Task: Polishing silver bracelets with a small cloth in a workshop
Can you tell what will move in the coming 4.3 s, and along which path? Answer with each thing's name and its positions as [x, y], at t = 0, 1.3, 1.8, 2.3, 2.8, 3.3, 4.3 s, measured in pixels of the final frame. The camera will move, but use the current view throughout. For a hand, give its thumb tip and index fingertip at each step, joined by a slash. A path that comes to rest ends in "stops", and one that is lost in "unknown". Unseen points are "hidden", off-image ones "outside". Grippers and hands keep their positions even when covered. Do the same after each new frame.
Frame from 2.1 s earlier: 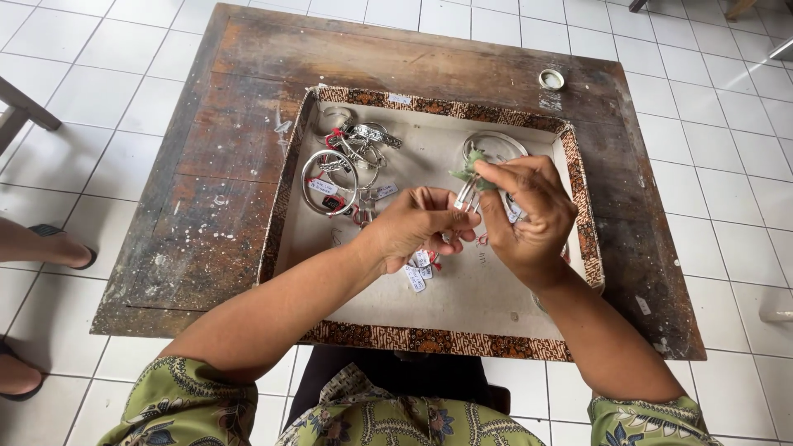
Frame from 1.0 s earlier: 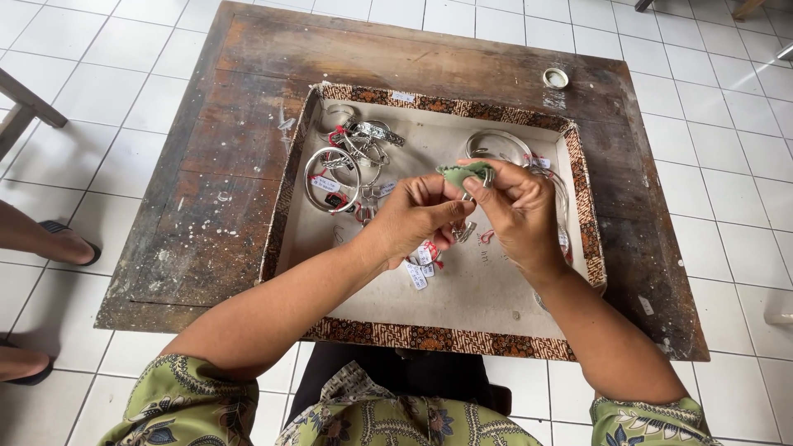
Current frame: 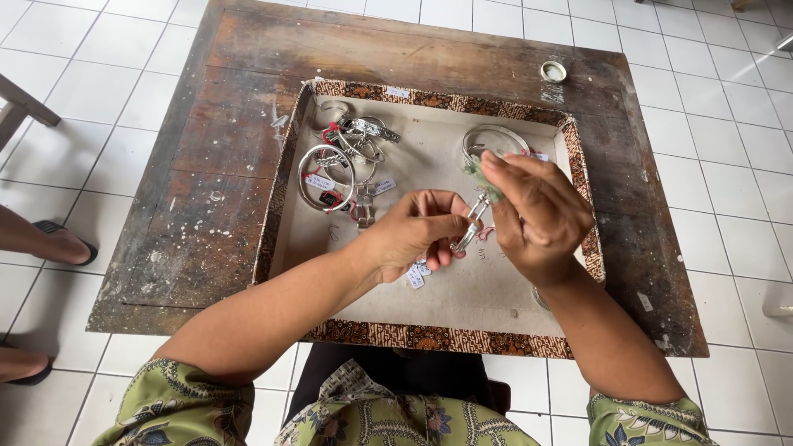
left hand: [473, 225]/[471, 230] [468, 212]/[468, 213] [461, 206]/[462, 203] [474, 235]/[475, 238] [467, 231]/[467, 232] [462, 216]/[464, 214] [473, 231]/[470, 231]
right hand: [490, 184]/[485, 168] [470, 176]/[473, 162] [483, 179]/[480, 170] [497, 193]/[491, 177] [490, 187]/[481, 174] [475, 180]/[474, 170] [495, 189]/[488, 176]

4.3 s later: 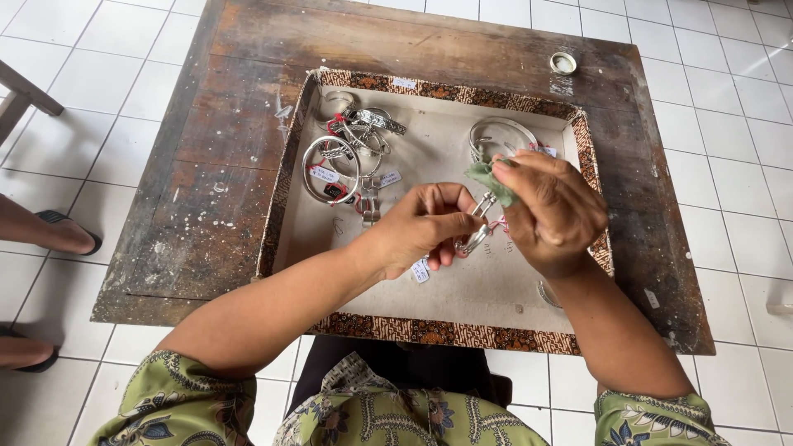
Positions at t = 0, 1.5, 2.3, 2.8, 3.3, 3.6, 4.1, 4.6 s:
small green polishing cloth: [491, 181] [492, 175] [486, 166] [476, 167] stops
left hand: [481, 225]/[478, 226] [474, 209]/[480, 208] [475, 213]/[474, 214] [454, 195]/[458, 189] [463, 200]/[468, 198] [472, 216]/[472, 217] [457, 195]/[456, 193] [464, 206]/[470, 205]
right hand: [505, 183]/[498, 170] [495, 180]/[492, 173] [493, 167]/[487, 155] [468, 175]/[467, 160] [479, 172]/[476, 160] [488, 170]/[482, 155] [467, 175]/[466, 158] [479, 174]/[479, 161]

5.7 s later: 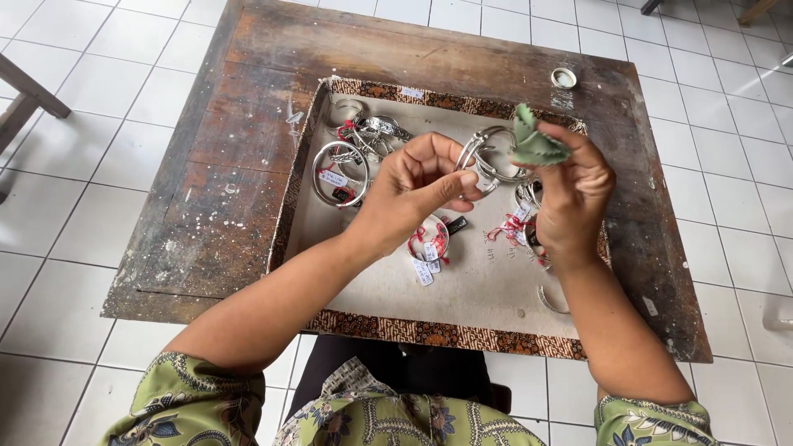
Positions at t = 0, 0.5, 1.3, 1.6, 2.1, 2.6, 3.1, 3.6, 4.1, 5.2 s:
silver double-band cuff bracelet: [488, 157] [475, 151] [476, 156] [481, 165] [451, 161] [458, 153] [453, 157] [453, 158] stops
small green polishing cloth: [534, 141] [481, 178] [490, 180] [502, 180] [466, 193] [467, 181] [475, 191] [468, 190] [466, 190] [463, 180]
left hand: [476, 178]/[473, 164] [478, 186]/[473, 164] [472, 192]/[479, 181] [474, 205]/[487, 166] [445, 150]/[458, 154] [449, 151]/[459, 159] [452, 148]/[460, 162] [448, 148]/[458, 159] stops
right hand: [537, 150]/[540, 130] [482, 181]/[484, 169] [477, 183]/[478, 180] [493, 184]/[488, 187] [464, 194]/[458, 177] [466, 182]/[471, 175] [473, 187]/[471, 186] [469, 189]/[469, 186] [462, 193]/[466, 187] [458, 200]/[469, 170]

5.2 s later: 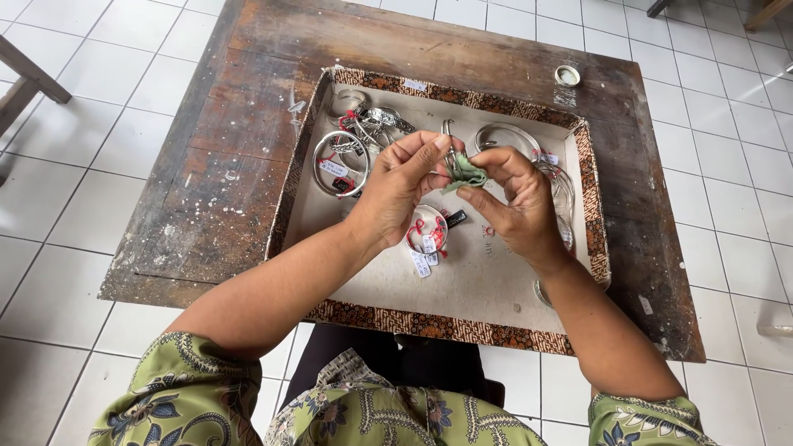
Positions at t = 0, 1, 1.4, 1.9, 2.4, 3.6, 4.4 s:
silver double-band cuff bracelet: [451, 150] [461, 146] [467, 147] [472, 148] [469, 166] [465, 155] [455, 161]
small green polishing cloth: [466, 172] [459, 182] [453, 184] [452, 182] [472, 190] [471, 181] [466, 191]
left hand: [448, 137]/[459, 145] [463, 147]/[466, 148] [456, 147]/[465, 155] [461, 146]/[467, 158] [458, 136]/[459, 117] [466, 158]/[471, 129] [449, 143]/[464, 127]
right hand: [460, 192]/[472, 162] [468, 176]/[467, 177] [457, 184]/[464, 183] [460, 185]/[467, 180] [479, 181]/[478, 190] [482, 173]/[476, 181] [475, 187]/[473, 188]

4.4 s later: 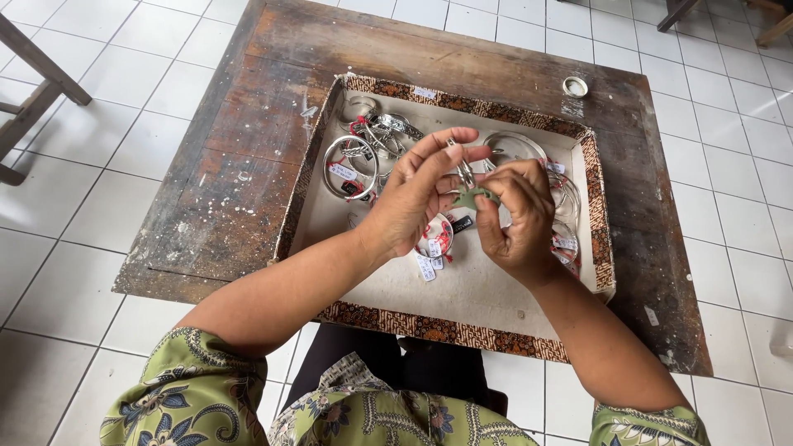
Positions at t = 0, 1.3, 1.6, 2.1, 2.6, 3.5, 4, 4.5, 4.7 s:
silver double-band cuff bracelet: [462, 167] [475, 168] [463, 161] [480, 168] [487, 191] [484, 181] [476, 177] [480, 181] [480, 182]
small green polishing cloth: [472, 197] [473, 200] [477, 192] [484, 193] [491, 193] [477, 186] [475, 195] [488, 199] [494, 201]
left hand: [456, 150]/[472, 135] [476, 165]/[488, 134] [463, 153]/[476, 122] [483, 218]/[489, 124] [513, 226]/[513, 149] [507, 213]/[506, 124] [492, 213]/[487, 119] [494, 219]/[493, 130] [495, 216]/[492, 122]
right hand: [481, 194]/[479, 194] [473, 197]/[468, 195] [470, 193]/[476, 192] [494, 188]/[487, 191] [505, 175]/[512, 178] [501, 178]/[489, 178] [497, 197]/[492, 201] [504, 199]/[504, 191] [509, 193]/[505, 190]

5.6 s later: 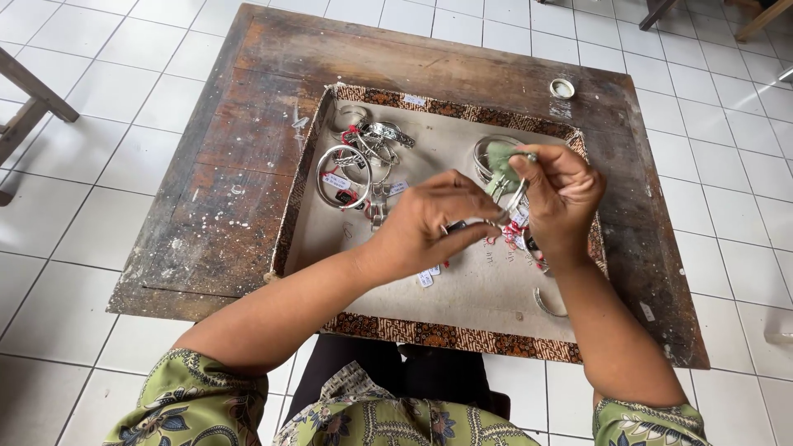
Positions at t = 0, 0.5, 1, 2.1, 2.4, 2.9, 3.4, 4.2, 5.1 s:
silver double-band cuff bracelet: [507, 198] [498, 196] [470, 170] [455, 210] [471, 204] [489, 201] [474, 199] [478, 195] [488, 219]
small green polishing cloth: [502, 165] [478, 179] [496, 198] [464, 179] [487, 175] [492, 178] [459, 201] [475, 195] [497, 196]
left hand: [501, 232]/[506, 218] [499, 234]/[504, 222] [451, 156]/[458, 135] [469, 202]/[484, 185] [475, 203]/[484, 179] [499, 260]/[503, 164] [480, 240]/[509, 162] [495, 244]/[487, 164] [495, 252]/[492, 213]
right hand: [515, 152]/[514, 149] [483, 172]/[479, 170] [495, 184]/[498, 180] [470, 170]/[482, 164] [503, 168]/[498, 164] [512, 175]/[513, 175] [450, 201]/[459, 198] [475, 179]/[497, 183] [496, 198]/[514, 205]

